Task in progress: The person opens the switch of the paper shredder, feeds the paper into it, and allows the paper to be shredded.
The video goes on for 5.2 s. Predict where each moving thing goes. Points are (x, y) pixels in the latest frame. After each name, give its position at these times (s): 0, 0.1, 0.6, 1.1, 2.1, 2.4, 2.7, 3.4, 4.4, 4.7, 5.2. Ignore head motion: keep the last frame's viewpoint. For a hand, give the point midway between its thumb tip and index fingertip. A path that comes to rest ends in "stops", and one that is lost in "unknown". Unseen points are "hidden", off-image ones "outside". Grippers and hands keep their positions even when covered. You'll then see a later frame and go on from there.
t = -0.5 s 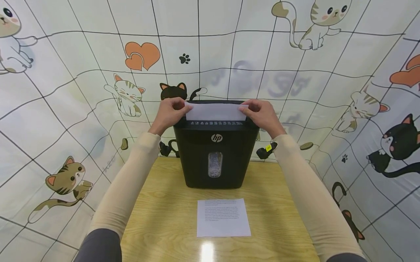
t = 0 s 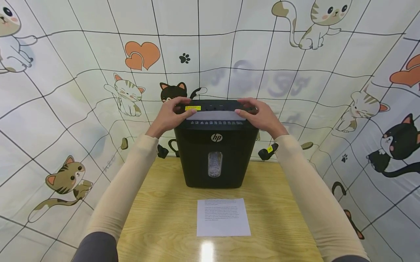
left hand: (195, 106) (195, 106) (189, 113) (182, 128) (184, 165) (186, 177) (192, 189) (203, 208) (204, 208) (203, 213) (202, 212)
right hand: (240, 106) (240, 106) (245, 115) (253, 127) (256, 161) (254, 173) (249, 186) (238, 203) (240, 206) (241, 209) (244, 209)

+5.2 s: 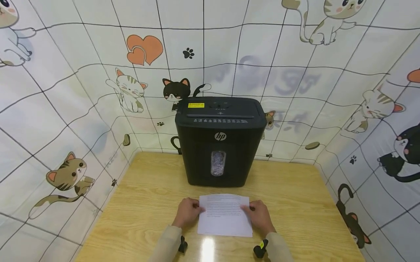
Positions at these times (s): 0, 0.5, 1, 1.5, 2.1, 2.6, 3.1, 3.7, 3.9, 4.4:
printed white paper sheet: (224, 215) (224, 213) (224, 210) (223, 201) (224, 187) (224, 174) (224, 161) (225, 139) (224, 132) (222, 113)
left hand: (204, 211) (204, 210) (204, 205) (202, 197) (201, 184) (199, 172) (199, 158) (196, 138) (195, 130) (192, 111)
right hand: (246, 209) (246, 206) (247, 205) (247, 197) (249, 182) (249, 169) (253, 159) (255, 136) (256, 129) (255, 108)

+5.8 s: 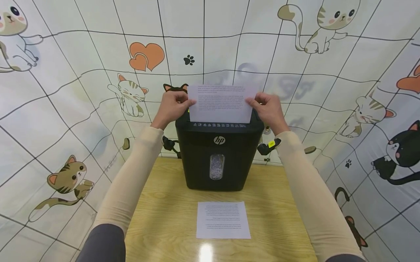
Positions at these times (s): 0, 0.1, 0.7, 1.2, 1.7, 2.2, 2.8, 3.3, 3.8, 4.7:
printed white paper sheet: (221, 104) (221, 105) (220, 108) (220, 108) (220, 111) (220, 115) (219, 119) hidden hidden hidden
left hand: (195, 102) (195, 104) (195, 108) (195, 109) (195, 113) (197, 111) (196, 110) (189, 122) (184, 134) (184, 168)
right hand: (251, 102) (250, 103) (248, 107) (248, 109) (246, 111) (247, 114) (247, 113) (254, 125) (260, 135) (261, 165)

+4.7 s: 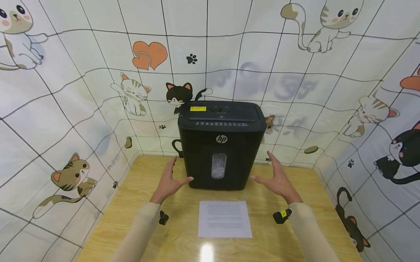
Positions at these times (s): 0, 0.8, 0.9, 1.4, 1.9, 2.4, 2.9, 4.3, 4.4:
printed white paper sheet: (224, 218) (224, 218) (224, 218) (224, 218) (225, 218) (225, 218) (225, 215) (223, 207) (222, 205)
left hand: (186, 167) (197, 196) (200, 198) (207, 208) (208, 209) (207, 210) (206, 212) (203, 202) (203, 200)
right hand: (263, 164) (248, 194) (246, 197) (240, 204) (240, 207) (242, 208) (242, 209) (244, 202) (245, 200)

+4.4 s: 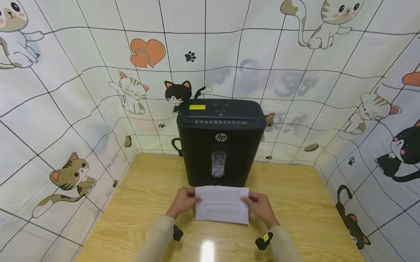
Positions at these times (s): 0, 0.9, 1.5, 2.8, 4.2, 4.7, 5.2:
printed white paper sheet: (222, 204) (222, 183) (223, 169) (224, 129) (225, 99) (224, 101) (223, 104)
left hand: (203, 199) (202, 180) (201, 164) (198, 123) (200, 94) (200, 97) (199, 100)
right hand: (245, 199) (247, 178) (248, 163) (256, 124) (254, 93) (253, 96) (251, 100)

